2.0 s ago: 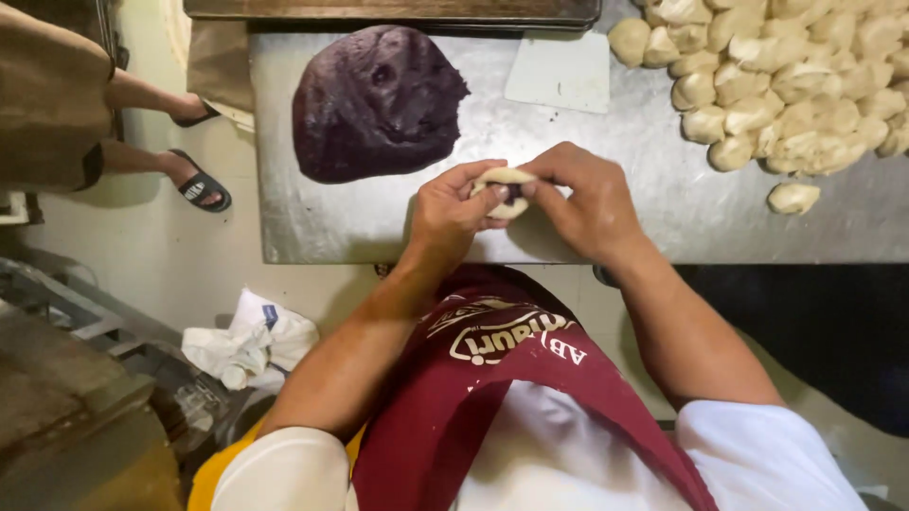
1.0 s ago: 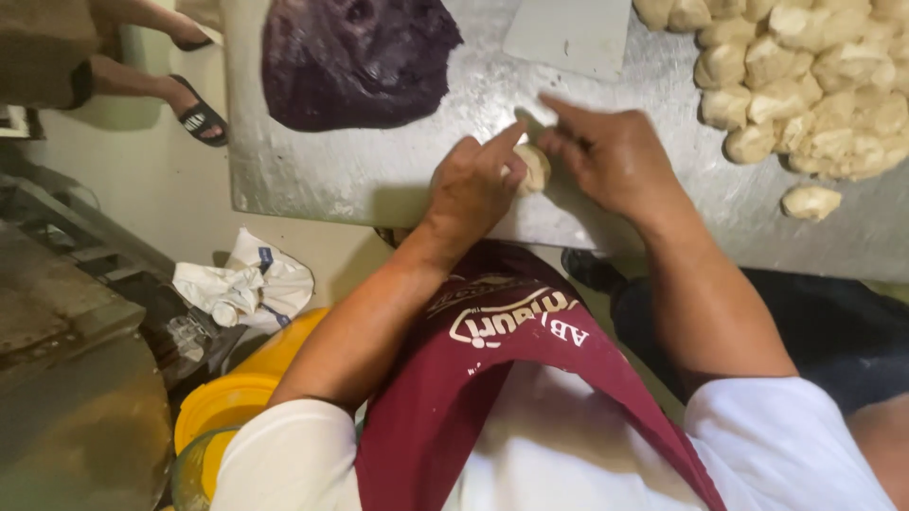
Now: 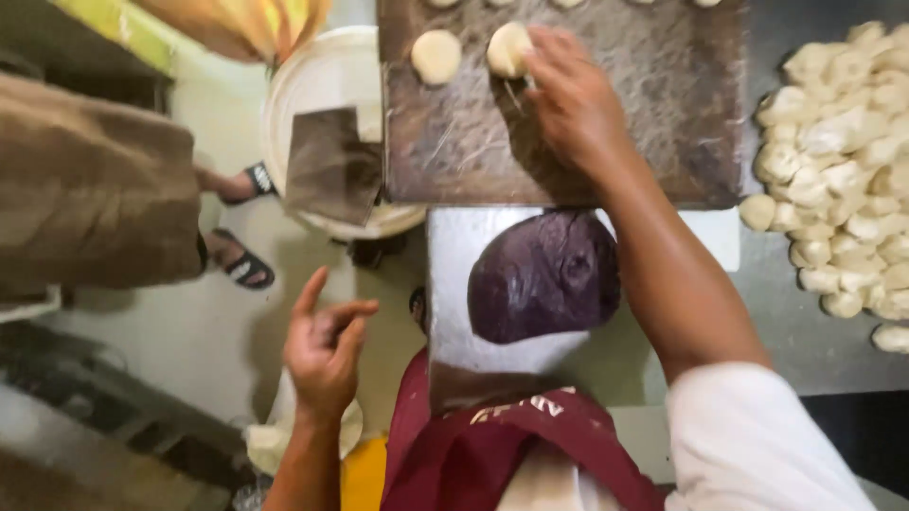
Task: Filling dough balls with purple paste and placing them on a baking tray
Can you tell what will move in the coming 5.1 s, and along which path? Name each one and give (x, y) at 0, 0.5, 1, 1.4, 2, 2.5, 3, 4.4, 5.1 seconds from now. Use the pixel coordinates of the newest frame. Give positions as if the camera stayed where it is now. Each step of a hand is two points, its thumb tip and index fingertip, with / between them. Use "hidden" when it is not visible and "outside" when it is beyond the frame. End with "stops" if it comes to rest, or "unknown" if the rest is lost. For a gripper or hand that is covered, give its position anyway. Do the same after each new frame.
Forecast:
pale dough ball: hidden hidden outside (781, 381) (608, 402) (640, 371) (711, 370) (726, 374) (595, 44)
small piece of purple paste: hidden hidden hidden hidden hidden (641, 366) (696, 359) hidden hidden
left hand: (362, 315)/(327, 270) (520, 355)/(517, 323) (648, 438)/(659, 413) (640, 406)/(640, 388) (612, 415)/(607, 391) (624, 353)/(618, 330) (701, 390)/(670, 320) (511, 376)/(515, 366) (426, 293)/(430, 286)
right hand: (549, 100)/(537, 63) (789, 215)/(772, 209) (893, 259)/(907, 258) (754, 321)/(765, 307) (608, 262)/(609, 233) (648, 359)/(654, 353) (708, 375)/(708, 357) (715, 368)/(707, 352) (770, 199)/(767, 187)

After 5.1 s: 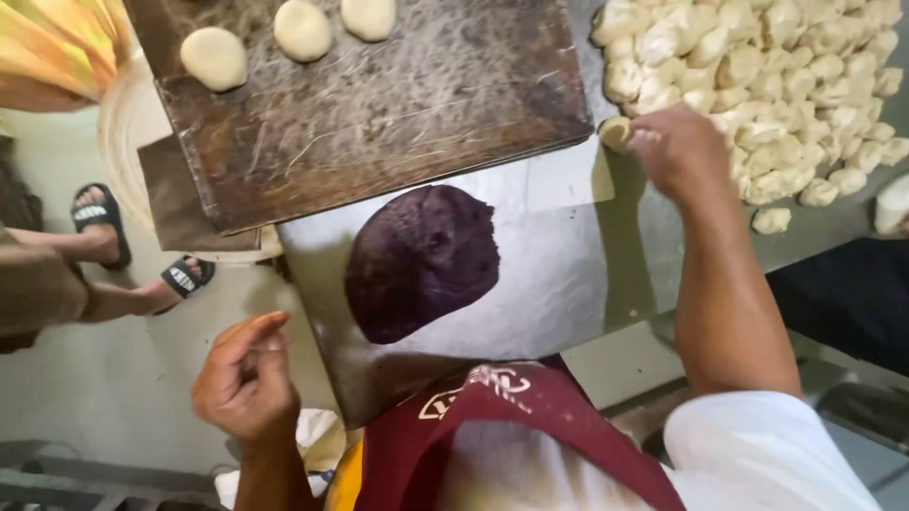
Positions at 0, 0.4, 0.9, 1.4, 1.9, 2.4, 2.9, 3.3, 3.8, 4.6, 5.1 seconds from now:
pale dough ball: hidden (690, 101) (604, 230) (556, 267) (469, 321) (529, 286) (551, 278) (562, 279) (588, 269) outside outside
small piece of purple paste: hidden hidden hidden hidden (522, 195) (563, 316) hidden hidden hidden hidden hidden
left hand: (272, 329)/(273, 321) (509, 364)/(512, 353) (557, 400)/(567, 390) (595, 305)/(575, 296) (491, 357)/(486, 330) (565, 323)/(550, 287) (601, 303)/(587, 279) (598, 311)/(594, 271) (537, 357)/(532, 344) (258, 411)/(257, 404) (483, 398)/(487, 401)
right hand: (629, 127)/(626, 114) (705, 130)/(725, 97) (674, 256)/(679, 249) (559, 246)/(540, 224) (522, 204)/(513, 190) (585, 302)/(574, 295) (615, 296)/(609, 290) (613, 295)/(602, 273) (556, 295)/(544, 291) (506, 46)/(489, 32) (714, 147)/(721, 134)

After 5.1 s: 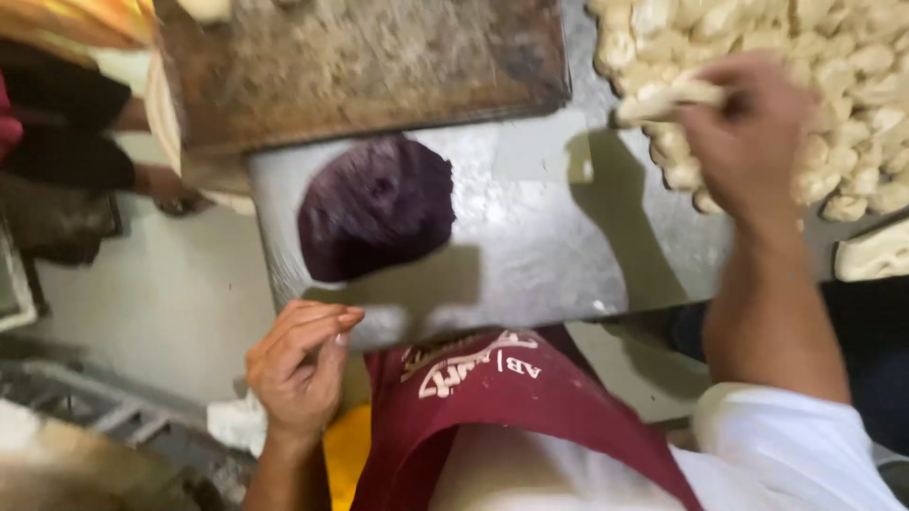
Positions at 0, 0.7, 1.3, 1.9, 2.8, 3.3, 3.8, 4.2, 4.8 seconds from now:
pale dough ball: (673, 99) (554, 268) (414, 308) (471, 263) (532, 253) (523, 265) outside outside hidden
pale dough ball: hidden hidden hidden hidden hidden hidden hidden (650, 25) (552, 286)
small piece of purple paste: hidden hidden (486, 190) (472, 276) hidden hidden hidden hidden hidden
left hand: (349, 322)/(355, 325) (561, 274)/(549, 255) (413, 316)/(409, 292) (479, 275)/(464, 236) (529, 254)/(531, 227) (348, 310)/(349, 302) (164, 231)/(163, 218) (197, 228)/(197, 221) (483, 344)/(480, 325)
right hand: (668, 111)/(677, 96) (537, 225)/(515, 200) (484, 199)/(475, 191) (492, 278)/(482, 268) (549, 236)/(526, 211) (509, 263)/(502, 237) outside (682, 9)/(673, 1) (514, 248)/(511, 220)

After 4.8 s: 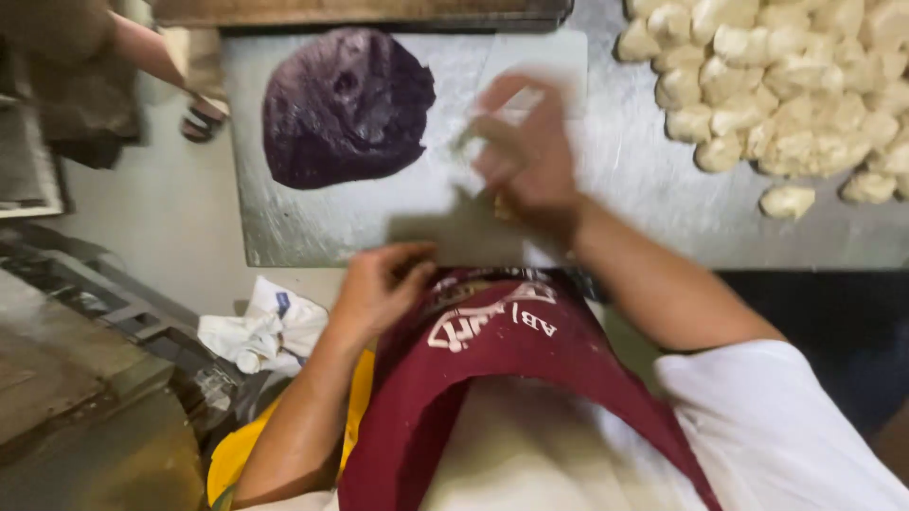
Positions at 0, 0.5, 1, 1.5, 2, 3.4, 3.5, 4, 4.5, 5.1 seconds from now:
pale dough ball: (504, 203) (455, 240) (404, 208) (439, 185) (391, 216) (467, 192) (470, 196) (482, 220) outside outside
small piece of purple paste: hidden hidden (406, 190) (434, 185) (387, 227) hidden hidden hidden hidden hidden
left hand: (430, 260)/(434, 244) (446, 253)/(443, 224) (371, 205)/(383, 186) (432, 190)/(426, 163) (382, 224)/(374, 186) (461, 220)/(454, 172) (450, 224)/(446, 176) (183, 154)/(181, 137) (138, 142)/(127, 121) (237, 173)/(242, 165)
right hand: (468, 155)/(468, 121) (400, 163)/(402, 114) (425, 183)/(412, 160) (446, 176)/(438, 166) (386, 207)/(377, 199) (485, 196)/(469, 186) (469, 179)/(447, 169) (466, 223)/(472, 189) outside (658, 19)/(654, 3)

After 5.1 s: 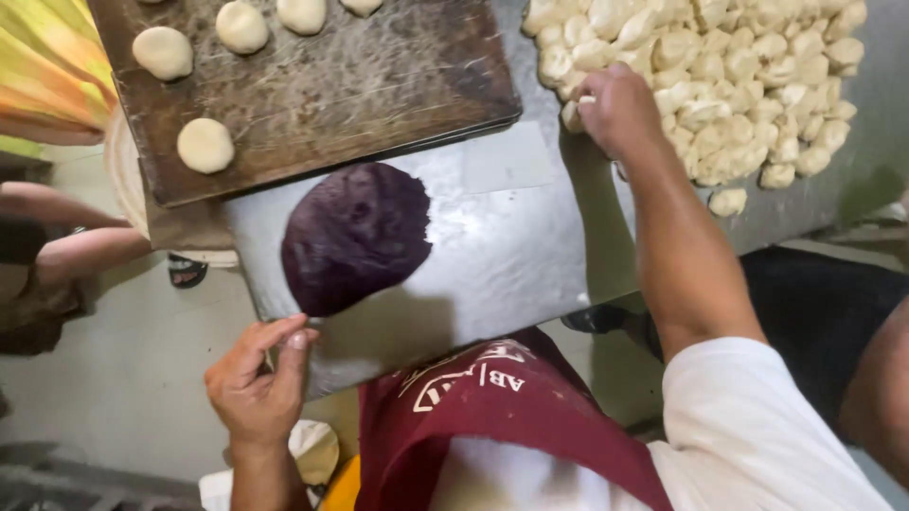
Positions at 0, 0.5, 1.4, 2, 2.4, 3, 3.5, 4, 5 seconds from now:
pale dough ball: (584, 104) (589, 280) (517, 221) (509, 263) (481, 287) (277, 354) (412, 263) (500, 257) (493, 267)
small piece of purple paste: hidden hidden hidden hidden hidden (419, 192) (411, 270) hidden hidden
left hand: (296, 330)/(298, 321) (488, 349)/(487, 326) (473, 351)/(462, 324) (502, 327)/(498, 314) (498, 305)/(484, 298) (286, 356)/(279, 346) (401, 273)/(406, 240) (502, 274)/(487, 240) (478, 294)/(471, 236)
right hand: (588, 101)/(580, 90) (632, 250)/(636, 248) (461, 246)/(459, 244) (472, 207)/(450, 199) (488, 280)/(473, 260) (414, 186)/(408, 180) (419, 262)/(400, 238) (518, 263)/(509, 249) (511, 267)/(483, 231)

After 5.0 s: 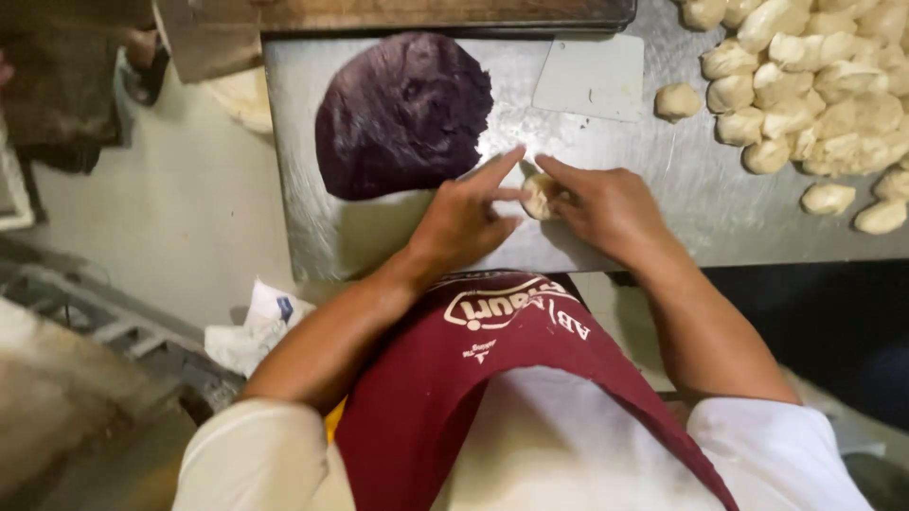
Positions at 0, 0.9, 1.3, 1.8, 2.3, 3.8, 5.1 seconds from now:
pale dough ball: (540, 196) outside outside outside outside hidden hidden
pale dough ball: (677, 101) hidden hidden (623, 187) (619, 199) (454, 226) (552, 218)
left hand: (516, 220)/(529, 151) (238, 177)/(245, 154) (272, 211)/(274, 185) (489, 260)/(500, 234) (610, 192)/(592, 170) (452, 231)/(448, 212) (543, 214)/(547, 206)
right hand: (559, 202)/(541, 152) outside (633, 75)/(635, 57) (618, 199)/(629, 174) (619, 93)/(611, 67) (528, 106)/(521, 95) (560, 219)/(554, 190)

